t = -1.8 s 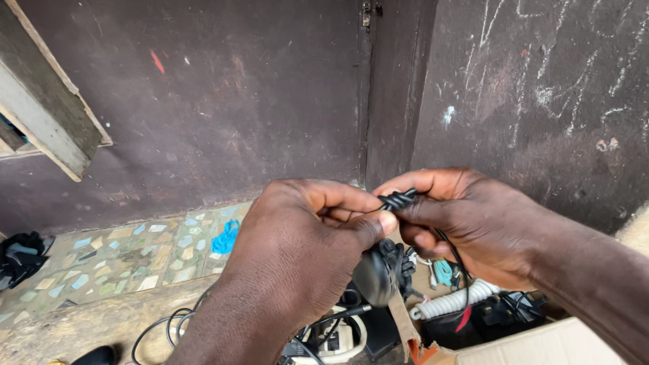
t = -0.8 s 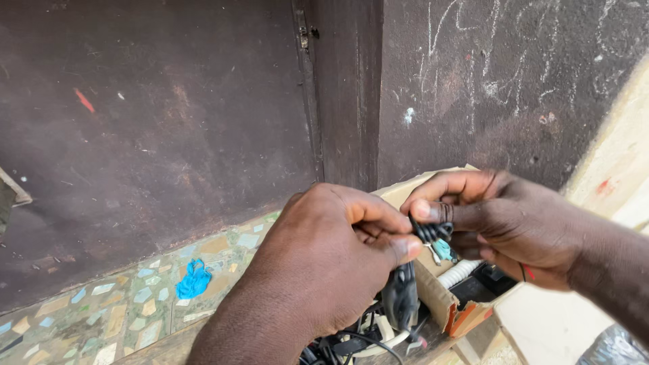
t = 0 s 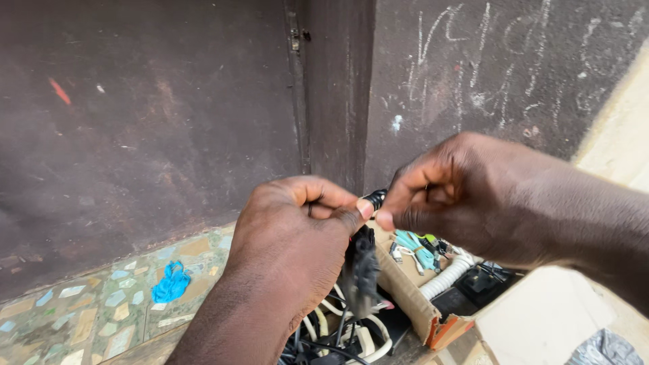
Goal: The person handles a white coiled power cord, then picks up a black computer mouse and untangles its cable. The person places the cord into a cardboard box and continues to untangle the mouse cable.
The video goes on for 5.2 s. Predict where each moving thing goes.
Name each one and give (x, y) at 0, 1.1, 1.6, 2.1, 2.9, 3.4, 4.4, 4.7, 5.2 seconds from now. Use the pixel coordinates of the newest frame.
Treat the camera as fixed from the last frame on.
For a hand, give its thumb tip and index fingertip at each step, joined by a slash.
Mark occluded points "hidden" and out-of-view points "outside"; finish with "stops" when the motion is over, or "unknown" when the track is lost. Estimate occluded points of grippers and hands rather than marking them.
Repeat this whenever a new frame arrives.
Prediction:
round black mouse-like device with coiled cable: (361, 255) (431, 223) (440, 222) (456, 223) (478, 226) (481, 254) (502, 284) (488, 267) (491, 241)
left hand: (369, 207)/(367, 217) (439, 181)/(429, 169) (441, 180)/(432, 185) (443, 172)/(441, 185) (476, 160)/(464, 162) (452, 193)/(449, 208) (508, 263)/(498, 257) (507, 239)/(477, 227) (488, 199)/(464, 196)
right hand: (395, 225)/(396, 234) (461, 202)/(439, 209) (456, 209)/(459, 223) (468, 181)/(478, 181) (499, 154)/(502, 156) (478, 188)/(493, 186) (492, 199)/(491, 220) (503, 199)/(518, 207) (511, 157)/(508, 161)

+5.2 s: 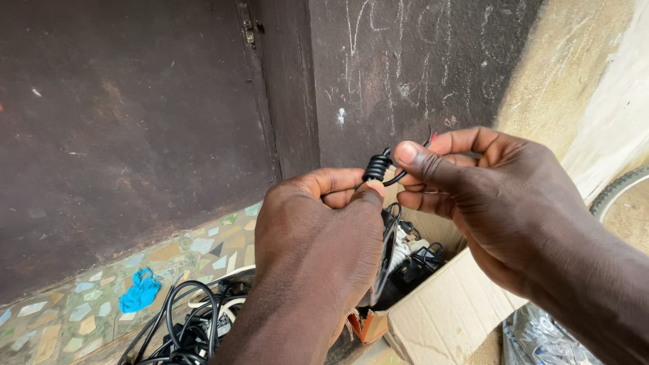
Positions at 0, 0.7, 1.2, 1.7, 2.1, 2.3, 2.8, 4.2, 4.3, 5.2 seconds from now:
round black mouse-like device with coiled cable: (387, 235) (369, 161) (371, 167) (371, 172) (377, 184) (377, 191) (383, 216) (318, 243) (320, 242) (337, 245)
left hand: (375, 195)/(364, 191) (370, 184)/(362, 180) (368, 196)/(365, 187) (365, 199)/(369, 192) (359, 213)/(366, 195) (354, 218)/(370, 205) (360, 236)/(376, 223) (318, 202)/(322, 194) (321, 206)/(323, 198) (330, 202)/(330, 199)
right hand: (405, 150)/(410, 154) (403, 164)/(400, 165) (405, 183)/(399, 178) (401, 167)/(397, 173) (406, 163)/(398, 176) (396, 167)/(389, 195) (400, 175)/(388, 190) (362, 184)/(356, 199) (355, 188)/(356, 203) (361, 194)/(366, 198)

